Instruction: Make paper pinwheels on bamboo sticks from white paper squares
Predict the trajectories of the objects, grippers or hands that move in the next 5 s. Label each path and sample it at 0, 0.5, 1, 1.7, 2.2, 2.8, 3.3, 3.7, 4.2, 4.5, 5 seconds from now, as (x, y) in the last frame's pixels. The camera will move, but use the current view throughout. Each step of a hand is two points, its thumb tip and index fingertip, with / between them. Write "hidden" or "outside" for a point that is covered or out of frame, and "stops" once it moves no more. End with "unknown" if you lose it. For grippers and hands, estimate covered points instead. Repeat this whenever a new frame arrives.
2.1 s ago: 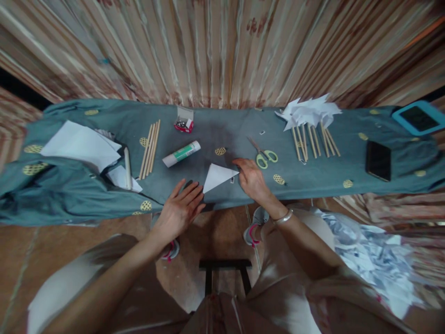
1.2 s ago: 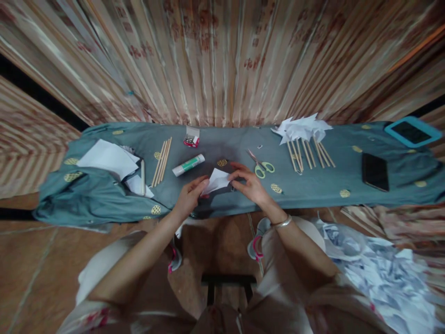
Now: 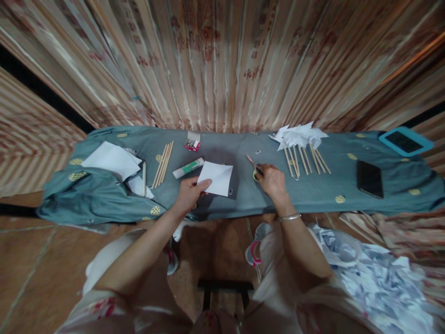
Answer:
creased white paper square: (216, 178) (208, 169) (197, 159) (206, 163) (207, 164) (208, 164) (208, 164) (209, 165) stops
green-handled scissors: (255, 169) (247, 173) (235, 187) (230, 192) stops
left hand: (213, 180)/(210, 185) (204, 171)/(202, 177) (196, 162)/(194, 165) (205, 165)/(203, 169) (204, 166)/(204, 169) (205, 166)/(204, 170) (205, 166)/(204, 170) (207, 168)/(206, 172) (208, 169)/(207, 172) stops
right hand: (258, 174)/(260, 170) (250, 176)/(251, 173) (236, 193)/(228, 187) (230, 202)/(223, 195) stops

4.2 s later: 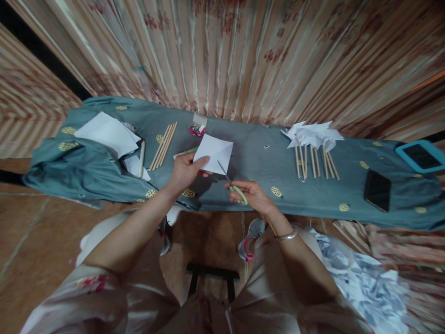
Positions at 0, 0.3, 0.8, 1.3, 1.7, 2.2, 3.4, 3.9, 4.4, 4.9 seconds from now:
creased white paper square: (214, 154) (215, 155) (216, 156) (217, 157) (217, 158) (217, 158) (224, 175) (222, 163) (218, 161) (212, 159)
green-handled scissors: (232, 185) (232, 185) (232, 185) (232, 185) (232, 185) (232, 185) (248, 168) (240, 172) (234, 171) (228, 170)
left hand: (212, 157)/(210, 160) (214, 159)/(211, 162) (215, 160)/(212, 163) (215, 161)/(212, 164) (215, 161)/(212, 164) (215, 161)/(212, 164) (222, 176)/(218, 178) (222, 168)/(223, 167) (227, 176)/(222, 170) (217, 164)/(213, 165)
right hand: (229, 195)/(224, 188) (229, 194)/(224, 189) (229, 195)/(224, 189) (228, 195)/(225, 190) (228, 195)/(225, 190) (227, 196)/(226, 191) (238, 176)/(241, 168) (229, 176)/(235, 169) (224, 175)/(228, 168) (218, 174)/(222, 170)

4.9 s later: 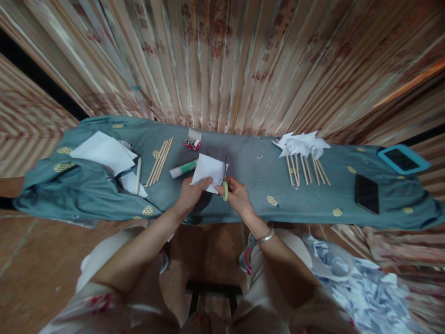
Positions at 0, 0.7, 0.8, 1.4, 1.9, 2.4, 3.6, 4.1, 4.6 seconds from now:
creased white paper square: (209, 173) (194, 159) (195, 159) (197, 159) (197, 159) (197, 159) (202, 163) stops
green-handled scissors: (225, 183) (216, 192) stops
left hand: (214, 178)/(209, 178) (199, 163)/(196, 160) (200, 164)/(197, 161) (202, 164)/(197, 162) (201, 164)/(197, 162) (201, 165)/(197, 164) (204, 173)/(201, 170) stops
right hand: (215, 188)/(219, 183) (210, 204)/(210, 199) (210, 204)/(210, 199) stops

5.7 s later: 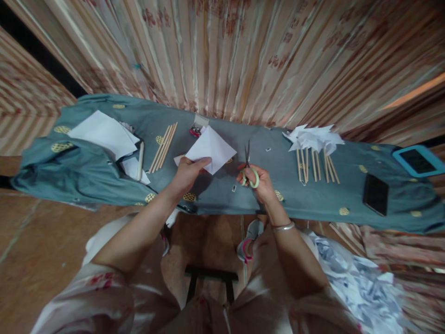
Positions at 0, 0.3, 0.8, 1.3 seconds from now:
creased white paper square: (211, 149) (221, 157) (230, 174) (231, 165)
green-handled scissors: (248, 168) (256, 165) stops
left hand: (214, 160)/(210, 155) (221, 166)/(219, 161) (226, 177)/(225, 177) (228, 167)/(229, 170)
right hand: (244, 169)/(239, 171) (253, 162)/(245, 165) (245, 167)/(248, 164) (245, 166)/(249, 164)

